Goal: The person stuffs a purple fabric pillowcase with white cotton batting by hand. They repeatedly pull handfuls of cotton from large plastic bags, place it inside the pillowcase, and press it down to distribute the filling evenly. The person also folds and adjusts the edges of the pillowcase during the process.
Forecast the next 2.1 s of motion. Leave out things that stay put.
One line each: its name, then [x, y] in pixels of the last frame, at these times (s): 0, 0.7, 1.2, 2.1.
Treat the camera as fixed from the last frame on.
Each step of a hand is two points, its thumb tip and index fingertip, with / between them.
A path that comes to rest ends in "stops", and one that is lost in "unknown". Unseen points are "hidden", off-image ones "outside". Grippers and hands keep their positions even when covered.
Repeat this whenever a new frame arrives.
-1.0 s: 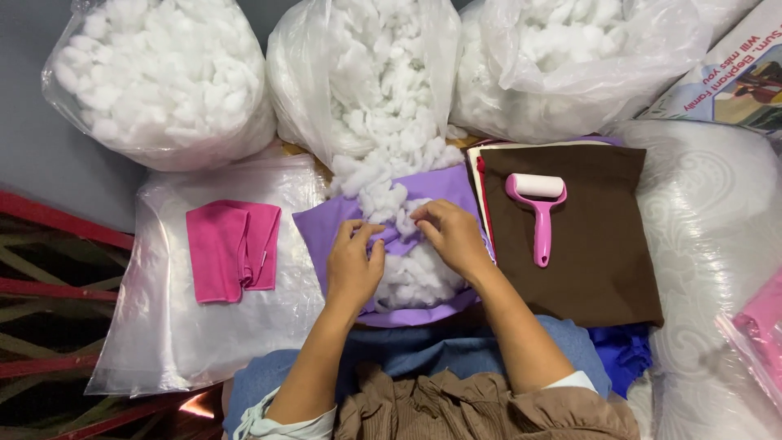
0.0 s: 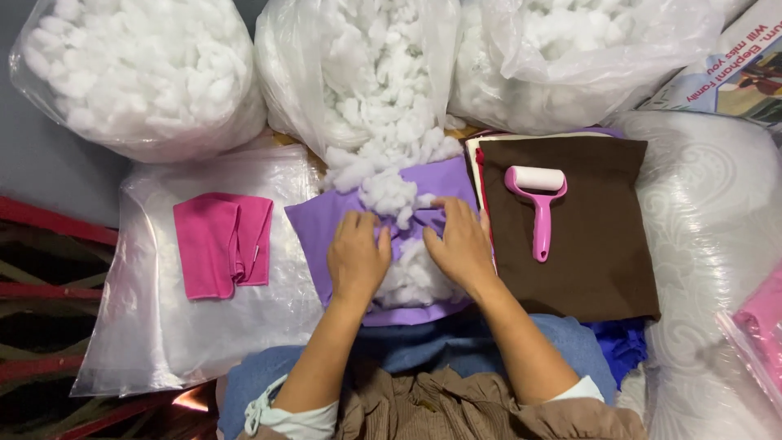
clump of white cotton batting: [392, 196] [403, 199] [424, 211] [423, 223]
left hand: [387, 234]/[376, 227] [389, 215]/[388, 205] [371, 203]/[367, 176] [396, 253]/[391, 243]
right hand: [425, 232]/[433, 205] [403, 210]/[416, 180] [444, 207]/[442, 190] [439, 227]/[436, 221]

